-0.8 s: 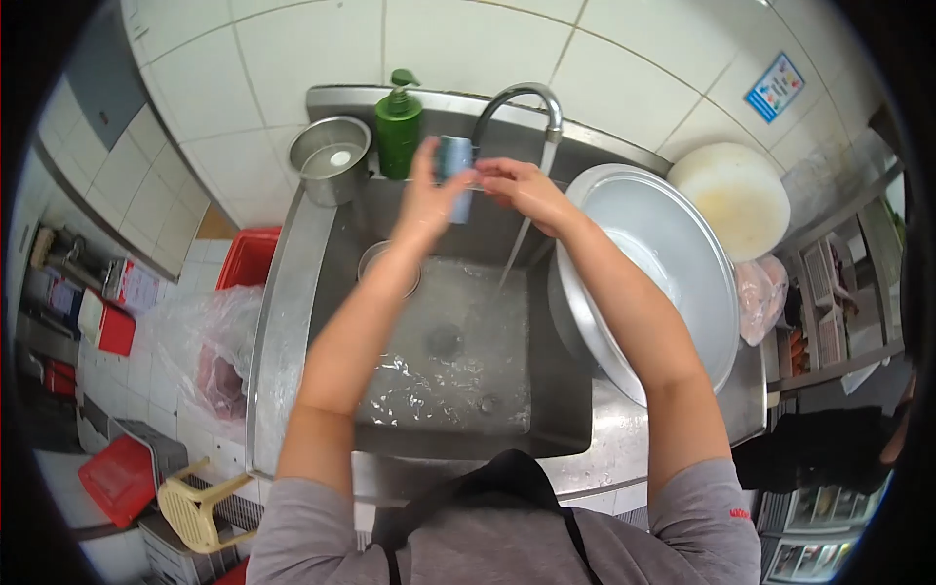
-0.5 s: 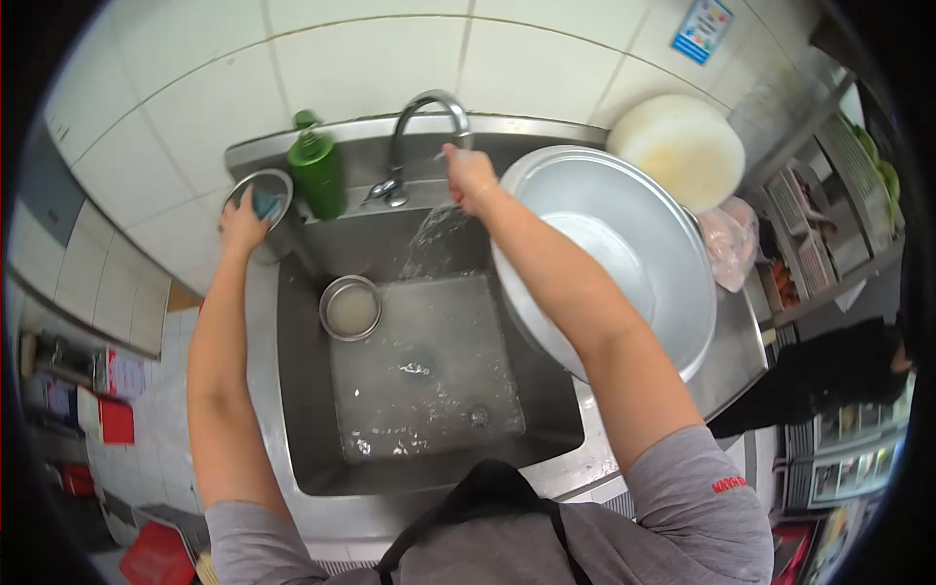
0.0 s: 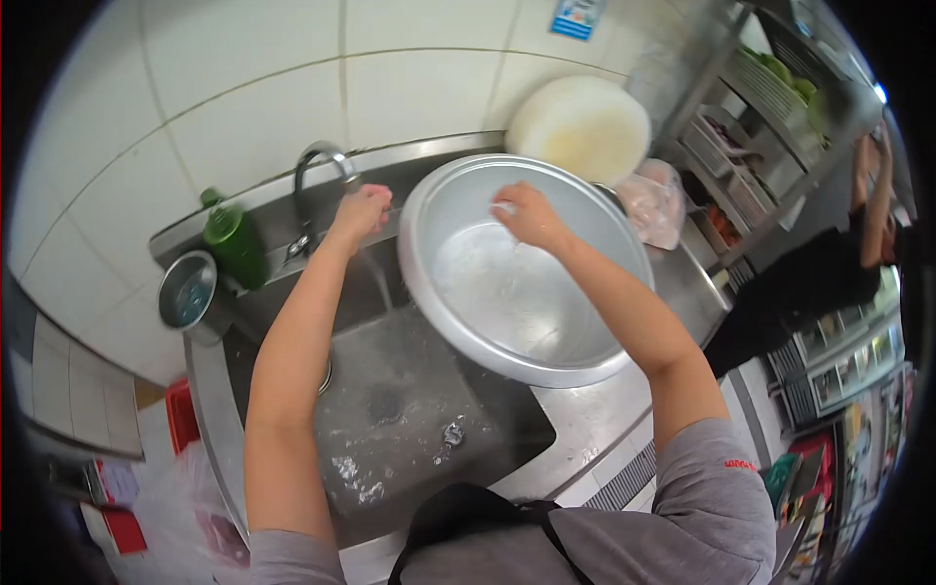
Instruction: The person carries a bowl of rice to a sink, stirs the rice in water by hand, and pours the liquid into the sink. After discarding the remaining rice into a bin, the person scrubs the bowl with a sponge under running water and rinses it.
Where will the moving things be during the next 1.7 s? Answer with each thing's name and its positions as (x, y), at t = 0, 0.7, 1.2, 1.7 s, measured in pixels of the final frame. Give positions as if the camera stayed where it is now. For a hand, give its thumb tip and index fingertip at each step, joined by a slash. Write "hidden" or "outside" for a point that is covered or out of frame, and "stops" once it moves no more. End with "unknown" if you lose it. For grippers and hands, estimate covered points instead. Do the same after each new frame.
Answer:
large silver metal bowl: (522, 271) (501, 290) (488, 305) (491, 313)
left hand: (386, 196)/(381, 195) (358, 254)/(334, 250) (379, 206)/(362, 205) (490, 190)/(467, 181)
right hand: (502, 213)/(504, 202) (604, 251)/(601, 219) (599, 262)/(590, 221) (591, 263)/(580, 220)

